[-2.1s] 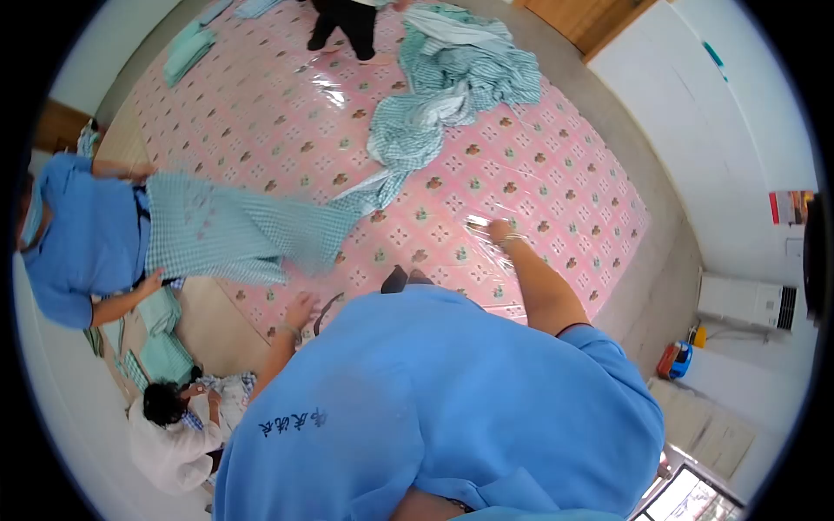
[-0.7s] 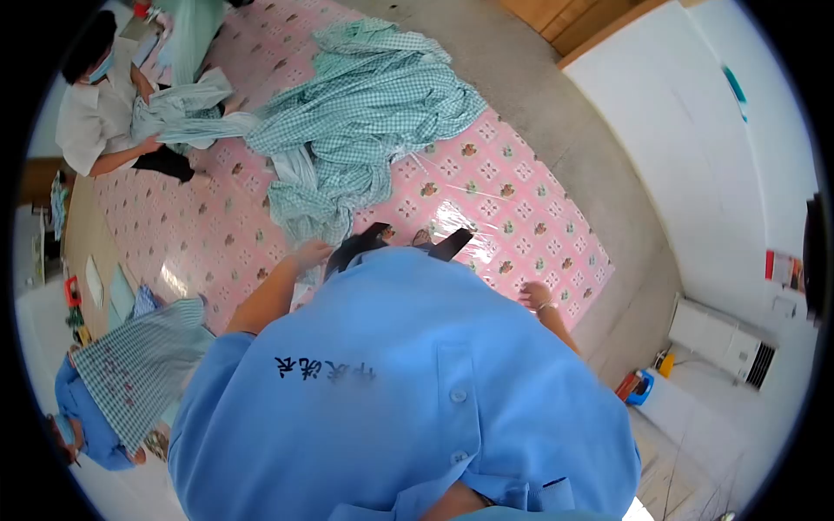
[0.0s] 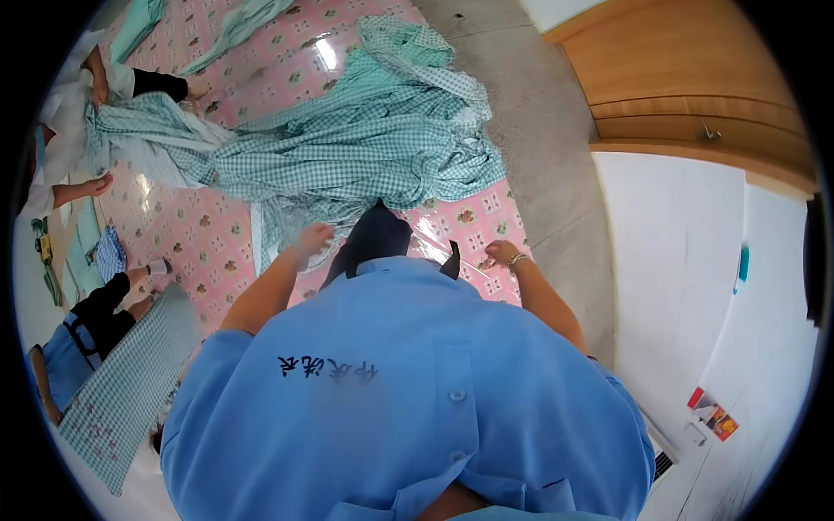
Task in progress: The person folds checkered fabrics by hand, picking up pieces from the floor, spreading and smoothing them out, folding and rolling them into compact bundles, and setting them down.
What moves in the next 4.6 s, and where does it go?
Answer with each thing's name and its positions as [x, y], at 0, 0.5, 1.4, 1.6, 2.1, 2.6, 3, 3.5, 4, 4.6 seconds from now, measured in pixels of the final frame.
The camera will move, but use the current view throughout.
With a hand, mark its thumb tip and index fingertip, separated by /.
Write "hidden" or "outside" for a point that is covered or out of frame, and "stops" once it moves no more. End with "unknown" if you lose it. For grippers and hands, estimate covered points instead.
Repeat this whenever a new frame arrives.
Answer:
green checkered sheet: [366, 73] [366, 73] [366, 73] [366, 73] [366, 73] [373, 77] [371, 82] [340, 130] [503, 99] [443, 247]
left hand: [332, 231]/[333, 234] [327, 219]/[330, 218] [387, 180]/[389, 186] [398, 199]/[396, 202] [391, 186]/[389, 184] [382, 188]/[381, 184] [392, 195]/[391, 193] [347, 170]/[322, 144] [411, 201]/[391, 177] [395, 365]/[404, 352]
right hand: [485, 248]/[486, 251] [434, 111]/[440, 117] [441, 102]/[439, 99] [409, 91]/[414, 94] [388, 83]/[385, 78] [392, 92]/[396, 93] [390, 100]/[405, 98] [334, 168]/[347, 161] [805, 226]/[794, 257] [556, 221]/[553, 210]

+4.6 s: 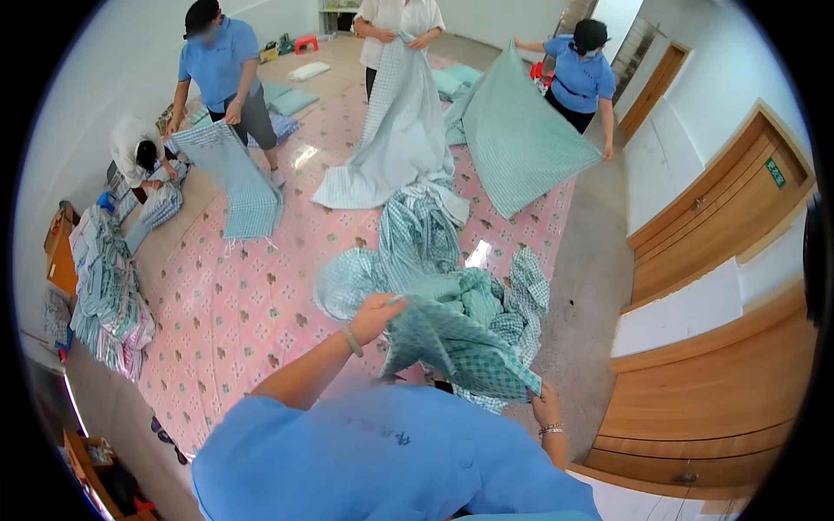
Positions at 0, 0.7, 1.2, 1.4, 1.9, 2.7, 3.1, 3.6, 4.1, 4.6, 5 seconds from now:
green checkered sheet: [456, 339] [209, 382] [230, 415] [245, 440] outside [272, 479] [187, 473] [212, 478] [210, 486] [224, 494] [186, 486]
left hand: [400, 303]/[405, 312] [192, 391]/[187, 370] [271, 458]/[276, 444] [290, 472]/[292, 462] [275, 471]/[277, 468] [167, 443]/[171, 438] [91, 396]/[92, 398] [193, 472]/[193, 458] [217, 519]/[223, 520] [169, 505]/[171, 502] [122, 447]/[114, 431]
right hand: [534, 386]/[537, 380] [254, 423]/[253, 415] [271, 455]/[276, 444] [287, 489]/[292, 479] unknown

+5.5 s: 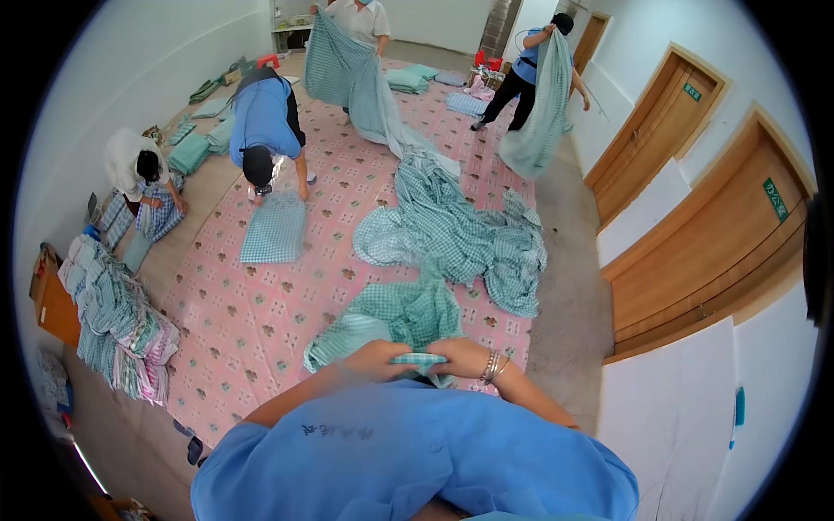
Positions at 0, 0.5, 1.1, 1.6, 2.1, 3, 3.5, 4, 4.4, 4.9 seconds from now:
green checkered sheet: [391, 322] [416, 321] [396, 321] [378, 341] [368, 321] [384, 324] [432, 345] [397, 332] [376, 328] [395, 331]
left hand: [413, 371]/[414, 360] [401, 345]/[401, 336] [410, 331]/[413, 327] [300, 327]/[306, 321] [179, 263]/[185, 256] [371, 348]/[373, 338] [373, 356]/[372, 355] [386, 364]/[388, 365] [413, 371]/[422, 361] [376, 349]/[376, 342]
right hand: [431, 370]/[430, 362] [512, 328]/[508, 322] [428, 351]/[429, 347] [439, 371]/[441, 366] [512, 302]/[515, 298] [382, 347]/[375, 342] [635, 339]/[617, 323] [478, 340]/[491, 304] [423, 366]/[423, 360] [465, 338]/[464, 338]

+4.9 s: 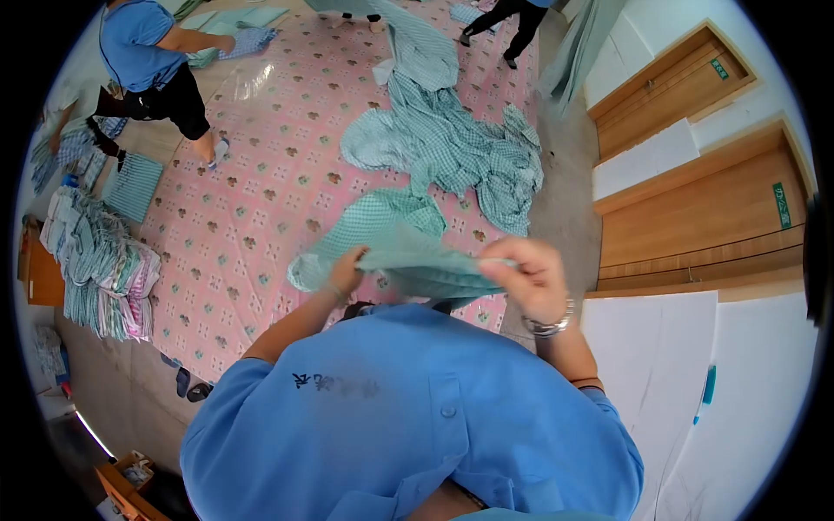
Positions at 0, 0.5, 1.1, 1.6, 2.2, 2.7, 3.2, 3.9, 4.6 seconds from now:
green checkered sheet: [391, 245] [409, 228] [394, 234] [427, 259] [404, 259] [404, 259] [402, 238] [417, 229] [487, 274]
left hand: [364, 263]/[365, 254] [223, 187]/[224, 179] [405, 283]/[413, 270] [327, 251]/[329, 241] [388, 276]/[395, 268] [374, 266]/[376, 260] [417, 286]/[423, 277] [428, 269]/[430, 258] [377, 278]/[382, 274]
right hand: [488, 265]/[486, 266] [617, 229]/[619, 227] [437, 288]/[431, 277] [587, 274]/[590, 261] [467, 273]/[471, 243] [455, 277]/[451, 272] [430, 286]/[424, 261] [438, 272]/[435, 267] [646, 274]/[651, 264]

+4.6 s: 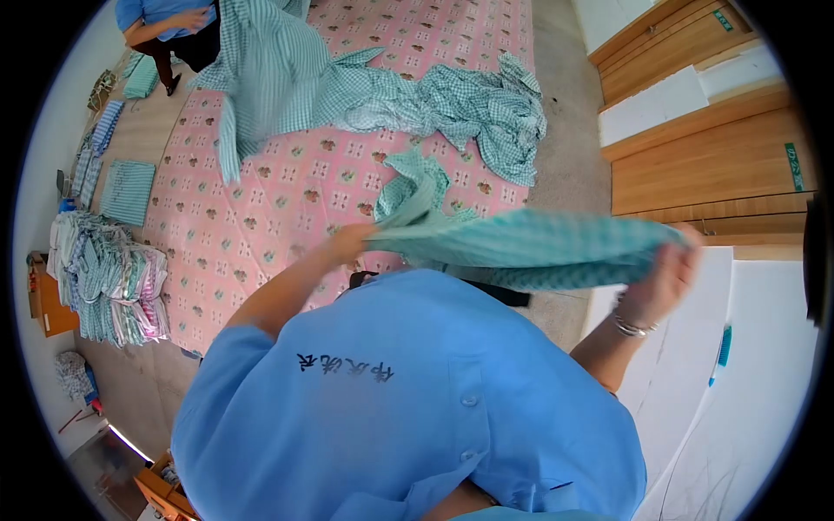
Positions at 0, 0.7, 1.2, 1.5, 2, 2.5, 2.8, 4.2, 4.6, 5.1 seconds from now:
green checkered sheet: [482, 240] [446, 202] [478, 219] [532, 228] [477, 212] [476, 227] [458, 225] [389, 240] [406, 226] [449, 238]
left hand: [371, 249]/[376, 243] [427, 239]/[434, 226] [433, 258]/[431, 250] [388, 224]/[398, 212] [278, 239]/[285, 231] [290, 261]/[298, 256] [272, 240]/[277, 240] [243, 249]/[244, 241] [386, 177]/[397, 173] [442, 235]/[449, 229]
right hand: [665, 245]/[670, 232] [429, 251]/[434, 232] [524, 251]/[524, 249] [675, 241]/[672, 232] [667, 218]/[663, 211] [667, 208]/[662, 199] [640, 211]/[636, 204] [643, 190]/[645, 179] [429, 236]/[431, 233] [467, 230]/[465, 226]

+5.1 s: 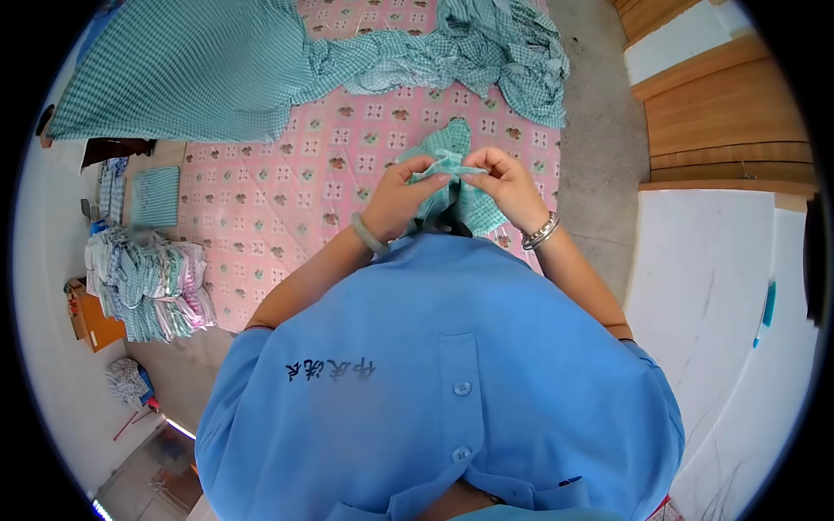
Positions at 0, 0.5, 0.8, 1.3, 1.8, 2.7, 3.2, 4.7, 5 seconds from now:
green checkered sheet: [451, 180] [447, 182] [440, 183] [426, 182] [516, 181] [500, 208] [668, 255] [418, 180] [443, 172]
left hand: [443, 177]/[451, 171] [442, 182]/[455, 169] [437, 180]/[451, 165] [370, 181]/[378, 166] [330, 171]/[331, 163] [344, 176]/[350, 178] [732, 184]/[730, 177] [342, 126]/[348, 126] [379, 104]/[384, 105]
right hand: [469, 169]/[466, 164] [469, 174]/[467, 153] [460, 175]/[454, 164] [473, 170]/[469, 159] [804, 252]/[801, 228] [547, 302]/[546, 303] [664, 467]/[666, 462] [471, 204]/[468, 192] [472, 207]/[468, 199]

